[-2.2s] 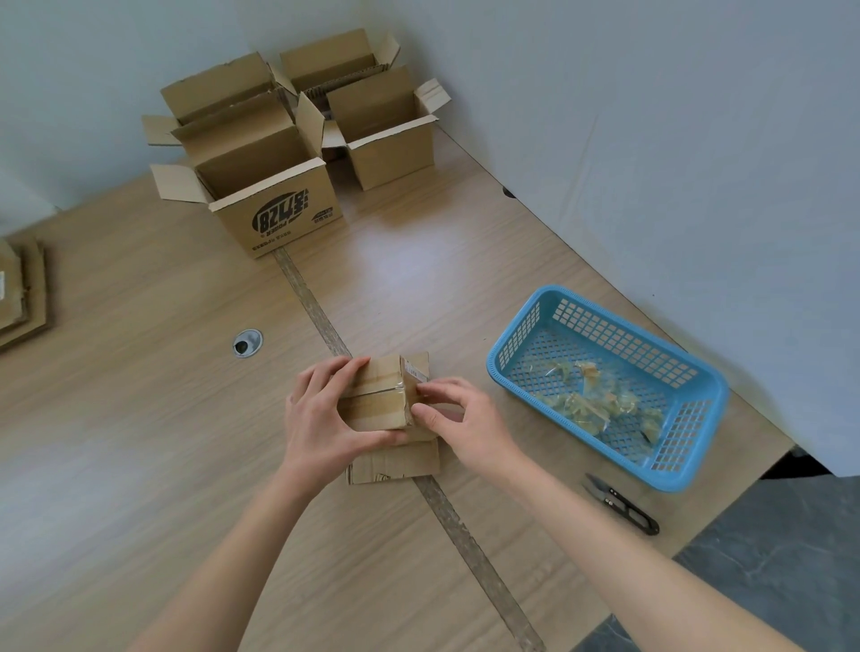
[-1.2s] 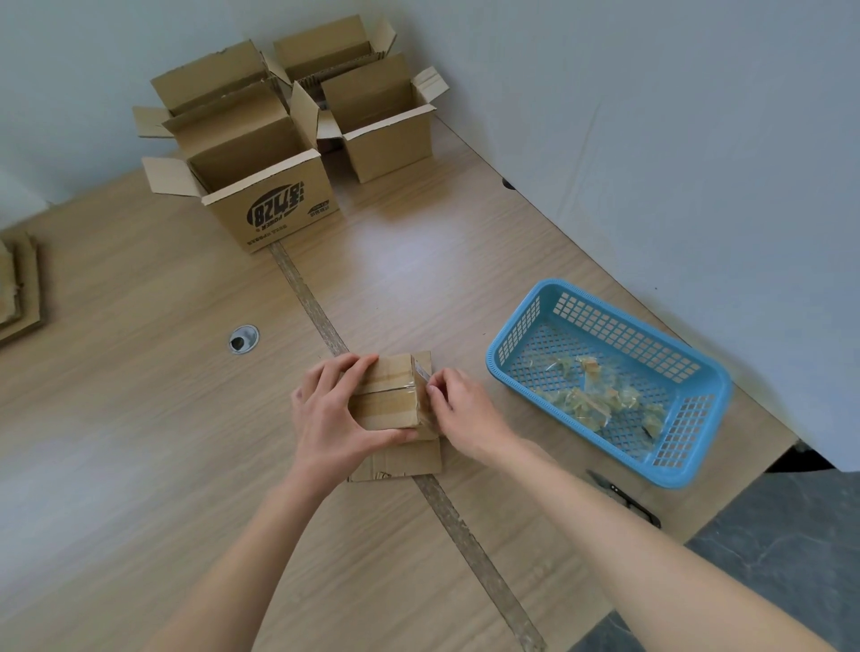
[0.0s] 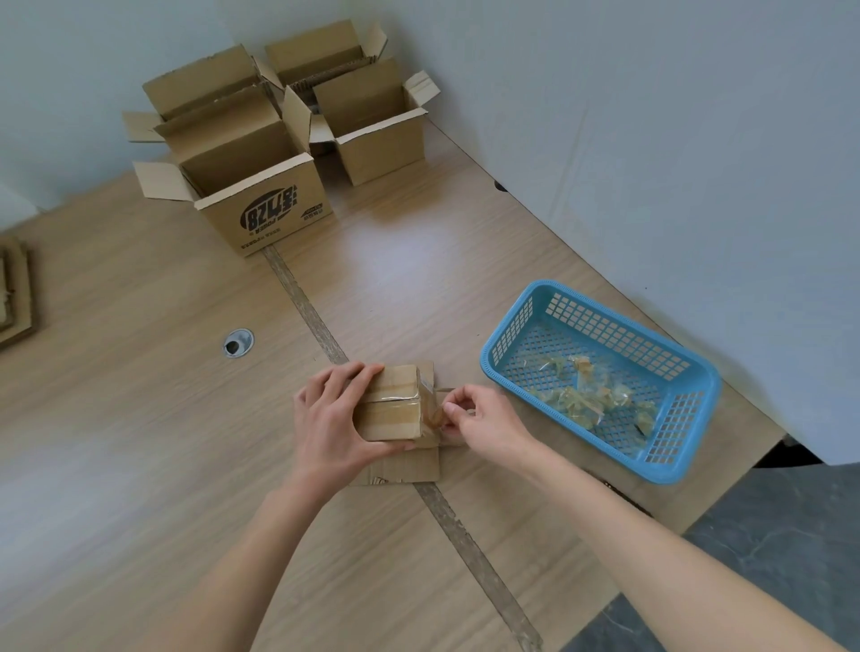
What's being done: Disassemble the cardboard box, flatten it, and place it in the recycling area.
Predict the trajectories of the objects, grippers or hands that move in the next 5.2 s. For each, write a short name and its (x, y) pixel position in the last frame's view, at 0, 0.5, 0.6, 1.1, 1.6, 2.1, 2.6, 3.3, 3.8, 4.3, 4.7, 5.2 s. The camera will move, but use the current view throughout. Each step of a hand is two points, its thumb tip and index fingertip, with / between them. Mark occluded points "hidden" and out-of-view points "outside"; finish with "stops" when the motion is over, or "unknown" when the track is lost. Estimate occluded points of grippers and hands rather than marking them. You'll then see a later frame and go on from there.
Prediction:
small cardboard box with white label: (391, 418) (396, 423) (397, 423) (399, 424) (401, 424) (397, 423) (399, 420) (403, 424) (377, 430) (379, 422) (382, 425) (390, 430)
brownish strip of tape: (433, 407) (439, 418) (438, 432) (507, 345) (548, 336) stops
left hand: (416, 442)/(379, 366) (420, 445)/(385, 371) (419, 446)/(385, 371) (423, 447)/(388, 372) (426, 448)/(390, 373) (428, 446)/(389, 373) (420, 446)/(387, 372) (411, 442)/(394, 370) (401, 439)/(361, 374) (406, 426)/(368, 379) (403, 430)/(366, 379) (401, 449)/(378, 389)
right hand: (447, 406)/(444, 412) (439, 408)/(450, 394) (441, 433)/(445, 418) (526, 354)/(519, 339) (459, 404)/(449, 388) (438, 425)/(435, 405) (440, 421)/(439, 425) (415, 413)/(422, 365) (394, 416)/(407, 423) (413, 388)/(413, 380) (423, 398)/(418, 392) (432, 412)/(437, 424)

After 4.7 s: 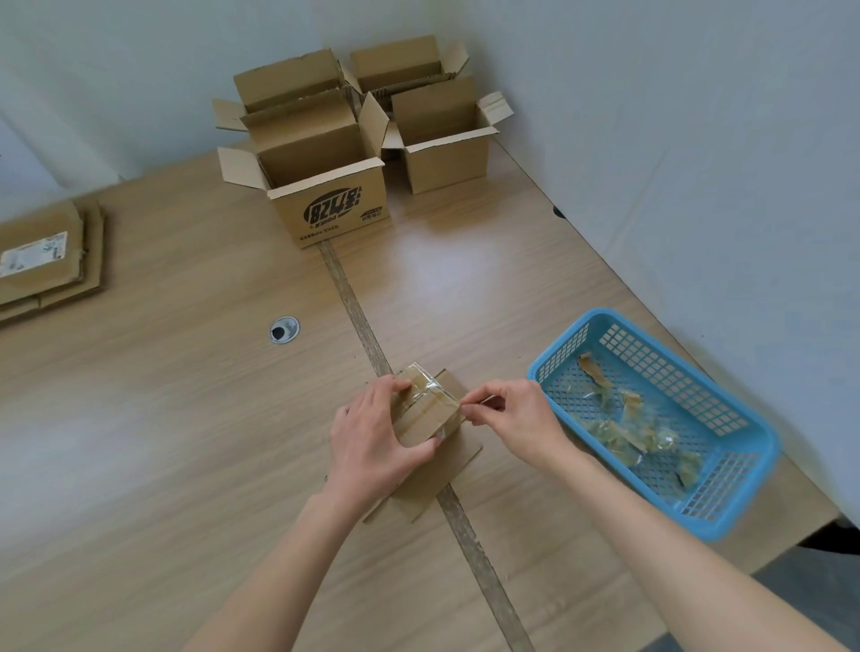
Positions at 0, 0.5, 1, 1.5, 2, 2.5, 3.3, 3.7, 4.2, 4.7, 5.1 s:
small cardboard box with white label: (419, 433) (426, 439) (428, 444) (429, 443) (430, 442) (429, 444) (425, 443) (394, 424) stops
crumpled piece of clear tape: hidden hidden hidden hidden (468, 441) (470, 425) (448, 387) (439, 406) (427, 389) (433, 377) (435, 383)
left hand: (439, 441)/(409, 385) (435, 460)/(419, 397) (435, 465)/(425, 400) (434, 466)/(426, 399) (436, 466)/(426, 399) (434, 468)/(424, 402) (433, 469)/(426, 401) (406, 460)/(414, 392) (418, 425)/(403, 394) stops
right hand: (462, 413)/(459, 406) (469, 429)/(473, 441) (480, 452)/(470, 428) (466, 445)/(470, 431) (461, 442)/(471, 445) (474, 431)/(487, 423) (453, 369)/(451, 370) (439, 441)/(431, 414) (433, 402)/(433, 404) (438, 368)/(438, 363) (440, 395)/(430, 379)

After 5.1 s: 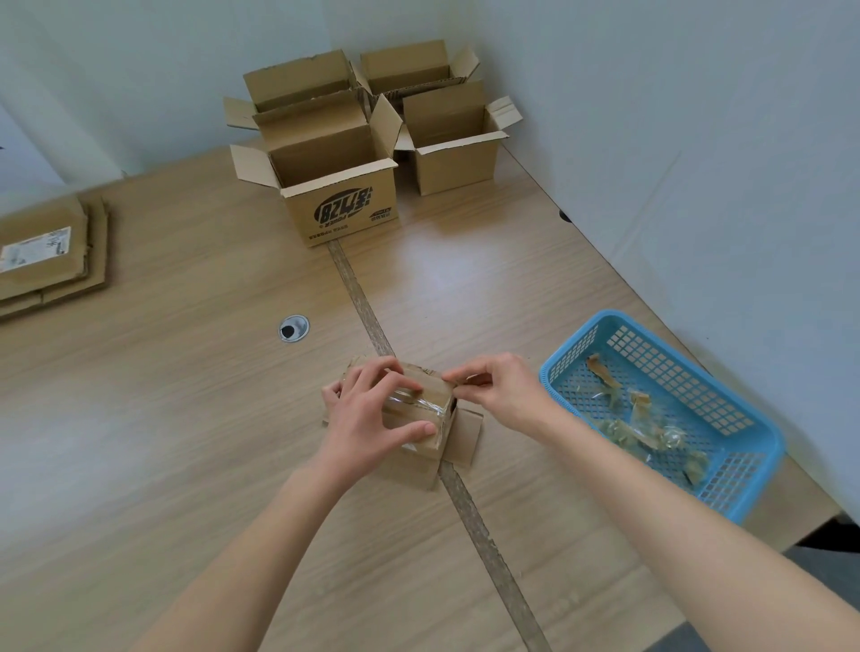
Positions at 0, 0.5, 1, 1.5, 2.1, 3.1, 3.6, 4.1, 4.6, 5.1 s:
crumpled piece of clear tape: (450, 382) (470, 343) (612, 374) hidden hidden hidden hidden hidden hidden hidden
left hand: (436, 424)/(420, 392) (437, 421)/(422, 380) (438, 420)/(424, 379) (439, 422)/(425, 374) (442, 422)/(424, 374) (442, 421)/(427, 375) stops
right hand: (456, 393)/(445, 377) (490, 348)/(482, 334) (613, 371)/(609, 361) (557, 382)/(552, 372) (458, 417)/(456, 400) (473, 421)/(469, 397) (461, 412)/(463, 413) (461, 410)/(465, 415) (461, 421)/(474, 419) (461, 410)/(461, 399)

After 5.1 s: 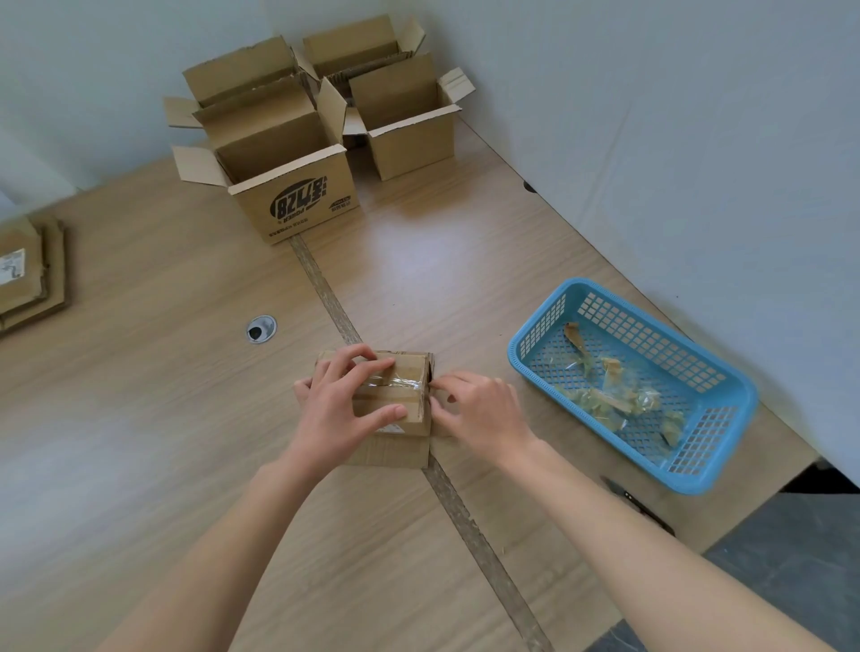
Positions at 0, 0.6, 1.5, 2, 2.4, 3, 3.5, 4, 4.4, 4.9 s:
small cardboard box with white label: (388, 403) (390, 402) (389, 403) (390, 403) (410, 415) (452, 404) (454, 411) (461, 390) (477, 400) (480, 403)
long strip of clear tape: (407, 384) (433, 384) (428, 378) (401, 376) (418, 369) (449, 373) (471, 412) (512, 409) (520, 400) (545, 408)
left hand: (407, 406)/(394, 364) (407, 405)/(394, 363) (411, 403)/(394, 364) (415, 401)/(396, 358) (432, 430)/(395, 358) (448, 424)/(421, 359) (445, 372)/(458, 343) (435, 363)/(433, 335) (450, 373)/(474, 338) (491, 402)/(497, 366)
right hand: (428, 394)/(428, 383) (462, 377)/(462, 376) (455, 364)/(450, 353) (414, 374)/(408, 370) (427, 358)/(420, 346) (449, 379)/(454, 362) (483, 415)/(491, 414) (493, 429)/(505, 391) (520, 415)/(517, 400) (575, 408)/(562, 404)

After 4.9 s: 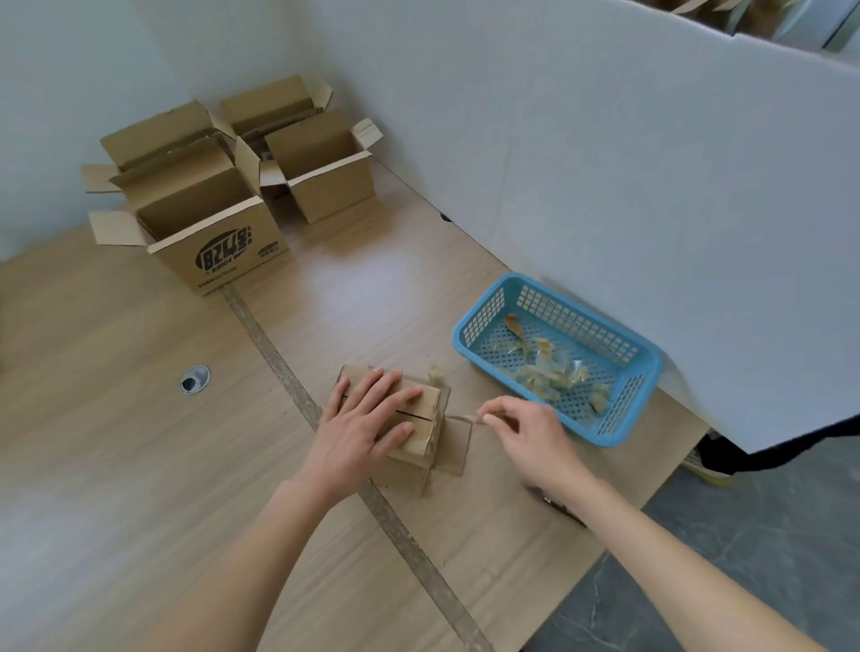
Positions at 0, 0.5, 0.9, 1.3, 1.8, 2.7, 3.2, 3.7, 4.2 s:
small cardboard box with white label: (400, 422) (400, 423) (397, 424) (396, 424) (395, 424) (380, 443) (367, 460) (257, 387) (308, 471)
long strip of clear tape: (464, 418) (467, 405) (505, 367) (530, 377) hidden hidden hidden hidden hidden
left hand: (409, 419)/(415, 385) (409, 419)/(416, 384) (410, 419)/(416, 384) (407, 420)/(415, 384) (409, 419)/(416, 384) (355, 412)/(328, 380) (303, 439)/(294, 395) (211, 452)/(213, 418) (304, 484)/(292, 486)
right hand: (490, 415)/(478, 412) (465, 412)/(464, 399) (491, 385)/(499, 376) (537, 374)/(529, 361) (553, 366)/(534, 357) (394, 379)/(407, 356) (393, 420)/(421, 363) (347, 372)/(310, 368) (342, 465)/(317, 435)

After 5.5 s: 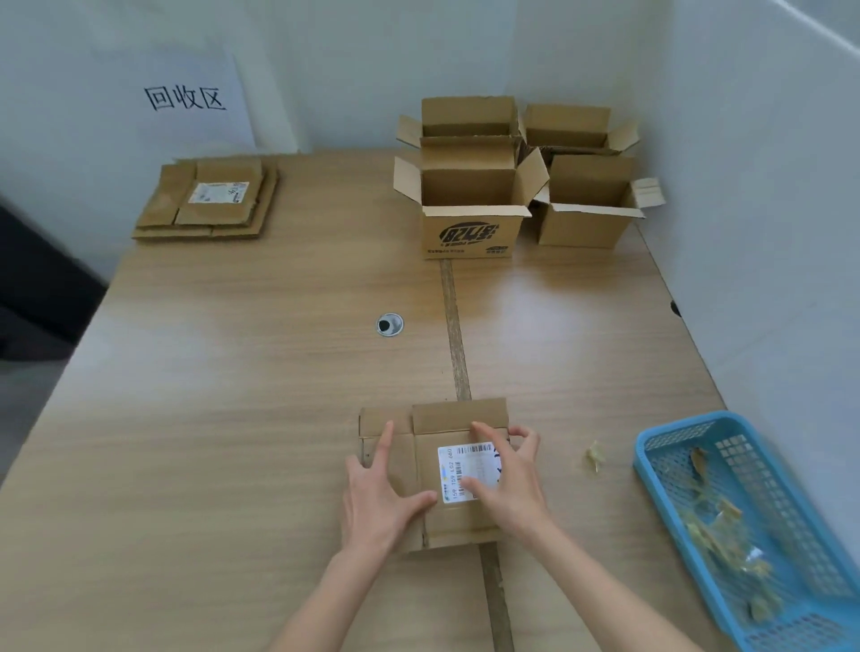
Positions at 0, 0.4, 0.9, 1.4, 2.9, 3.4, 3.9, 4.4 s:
small cardboard box with white label: (434, 473) (201, 437) outside outside (181, 184) (191, 194) (195, 188) (195, 188)
left hand: (440, 495)/(389, 420) (214, 471)/(126, 375) outside outside (183, 191)/(167, 162) (186, 199)/(193, 180) (157, 178)/(164, 158) (70, 156)/(85, 110)
right hand: (463, 482)/(473, 427) (254, 429)/(278, 344) outside outside (199, 189)/(213, 166) (201, 194)/(219, 177) (188, 184)/(197, 162) (181, 185)/(209, 141)

